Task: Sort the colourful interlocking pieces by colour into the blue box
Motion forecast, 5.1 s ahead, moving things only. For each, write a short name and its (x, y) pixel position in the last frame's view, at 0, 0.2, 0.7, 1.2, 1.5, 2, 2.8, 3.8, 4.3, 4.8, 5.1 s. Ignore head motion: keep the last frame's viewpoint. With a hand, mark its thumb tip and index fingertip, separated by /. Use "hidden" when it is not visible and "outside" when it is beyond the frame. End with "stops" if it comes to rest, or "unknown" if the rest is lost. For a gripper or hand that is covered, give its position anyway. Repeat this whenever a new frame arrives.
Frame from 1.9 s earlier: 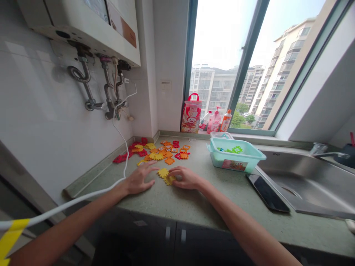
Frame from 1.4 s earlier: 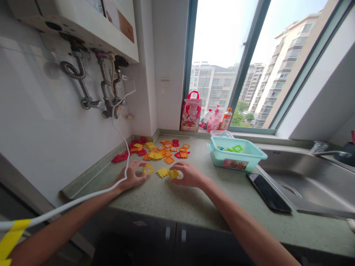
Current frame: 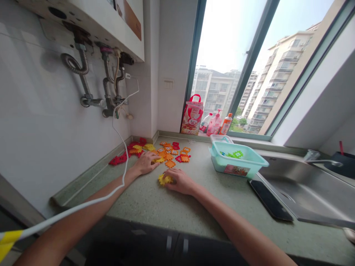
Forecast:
yellow interlocking square tile: (164, 180) (164, 180) (238, 142) hidden hidden hidden hidden hidden hidden hidden hidden
yellow interlocking square tile: (159, 160) (158, 160) (159, 158) (168, 174) (163, 172) (161, 169) (157, 196) (153, 192) (235, 141) hidden hidden
yellow interlocking piece: (138, 148) (138, 148) (138, 148) (138, 148) (138, 148) (139, 152) (137, 150) (131, 147) (132, 146) (137, 145) (162, 169)
left hand: (159, 163)/(161, 159) (159, 164)/(160, 159) (159, 162)/(160, 157) (166, 178)/(171, 173) (158, 160)/(162, 158) (142, 152)/(141, 149) (139, 152)/(136, 148) (131, 150)/(129, 147) (132, 148)/(130, 148) (137, 146)/(135, 146) (162, 164)/(159, 165)
right hand: (166, 186)/(164, 180) (166, 186)/(165, 180) (233, 145)/(239, 141) (192, 163)/(189, 159) (172, 180)/(169, 176) (165, 171)/(165, 169) (173, 174)/(172, 171) (157, 200)/(155, 193) (233, 144)/(235, 141) (190, 158)/(187, 154) (169, 176)/(165, 167)

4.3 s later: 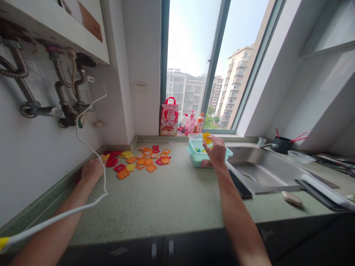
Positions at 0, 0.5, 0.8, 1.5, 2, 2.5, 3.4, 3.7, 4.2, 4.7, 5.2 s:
yellow interlocking piece: (105, 157) (111, 155) (141, 176) (146, 173) (211, 137) hidden hidden hidden hidden hidden hidden
yellow interlocking square tile: (131, 167) (131, 167) (131, 167) (131, 167) (131, 167) (131, 167) (136, 166) (165, 154) (214, 134) hidden hidden
left hand: (106, 160)/(103, 159) (112, 156)/(110, 157) (141, 171)/(139, 173) (145, 175)/(143, 177) (104, 167)/(101, 164) (115, 162)/(109, 157) (138, 173)/(138, 163) (150, 182)/(156, 176) (119, 157)/(124, 152) (132, 156)/(129, 153) (132, 156)/(132, 153)
right hand: (205, 141)/(206, 138) (168, 160)/(165, 157) (149, 182)/(144, 174) (153, 176)/(151, 174) (210, 142)/(215, 139) (201, 144)/(201, 142) (154, 180)/(150, 171) (153, 177)/(154, 178) (216, 141)/(213, 136) (196, 147)/(192, 146) (158, 183)/(157, 184)

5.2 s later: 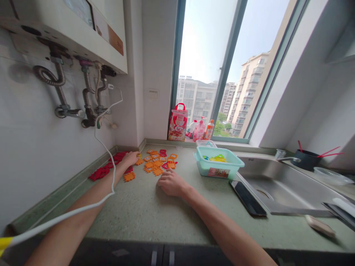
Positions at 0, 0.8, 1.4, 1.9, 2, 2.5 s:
yellow interlocking square tile: (138, 157) (150, 172) (154, 182) (153, 183) (153, 183) (162, 172)
orange interlocking square tile: (158, 171) (150, 183) hidden hidden hidden hidden
left hand: (139, 157)/(140, 155) (149, 176)/(150, 170) (153, 191)/(158, 181) (151, 188)/(153, 181) (151, 187)/(153, 178) (149, 197)/(156, 178)
right hand: (162, 187)/(161, 188) (154, 192)/(152, 187) (157, 191)/(160, 185) (158, 192)/(158, 186) (158, 192)/(158, 186) (164, 178)/(164, 172)

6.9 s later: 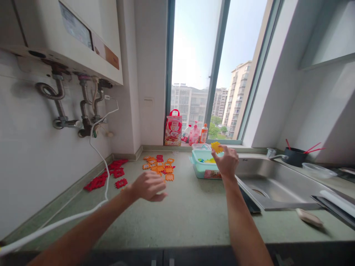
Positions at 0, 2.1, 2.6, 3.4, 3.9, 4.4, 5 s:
orange interlocking square tile: hidden (126, 193) (126, 193) (132, 176) (135, 173) (145, 166) (141, 170)

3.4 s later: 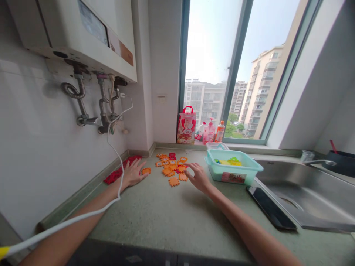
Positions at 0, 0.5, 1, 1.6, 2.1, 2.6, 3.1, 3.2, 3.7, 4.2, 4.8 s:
orange interlocking square tile: (146, 171) (149, 170) (158, 163) (155, 166) (154, 167) (155, 171) (153, 174) (152, 175) (157, 171) stops
left hand: (148, 173)/(146, 162) (152, 171)/(149, 169) (160, 166)/(160, 161) (157, 169)/(153, 167) (158, 170)/(153, 167) (158, 173)/(153, 170) (157, 177)/(152, 174) (157, 177)/(153, 173) (161, 174)/(159, 170) stops
right hand: (183, 170)/(181, 164) (188, 175)/(184, 175) (185, 179)/(185, 179) (256, 200)/(263, 191) (259, 201)/(266, 191) (206, 200)/(197, 187) (188, 185)/(185, 176) (187, 185)/(185, 176) (230, 177)/(229, 167) (261, 204)/(268, 193) (260, 204)/(270, 193)

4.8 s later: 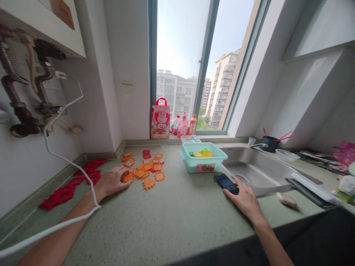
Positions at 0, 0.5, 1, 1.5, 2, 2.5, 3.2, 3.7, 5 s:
orange interlocking square tile: (128, 177) (128, 176) (127, 177) (128, 178) (129, 180) (139, 185) (145, 194) (150, 193) (154, 189)
orange interlocking square tile: (149, 184) (149, 184) (149, 184) (149, 184) (149, 184) (151, 186) (161, 193) hidden hidden
orange interlocking open frame piece: (159, 177) (159, 177) (159, 177) (159, 177) (162, 178) (155, 183) (164, 191) (157, 193) hidden
left hand: (131, 180)/(129, 174) (132, 179)/(129, 172) (131, 179)/(129, 173) (131, 182)/(128, 176) (132, 184)/(133, 176) (141, 191)/(143, 182) (146, 207)/(150, 190) (151, 211)/(156, 178) (154, 206)/(142, 202)
right hand: (225, 188)/(231, 176) (225, 187)/(231, 176) (225, 187)/(231, 178) (182, 196)/(173, 188) (165, 182)/(166, 180) (157, 186)/(153, 181) (167, 198)/(162, 192) (157, 200)/(154, 192) (156, 195)/(154, 189)

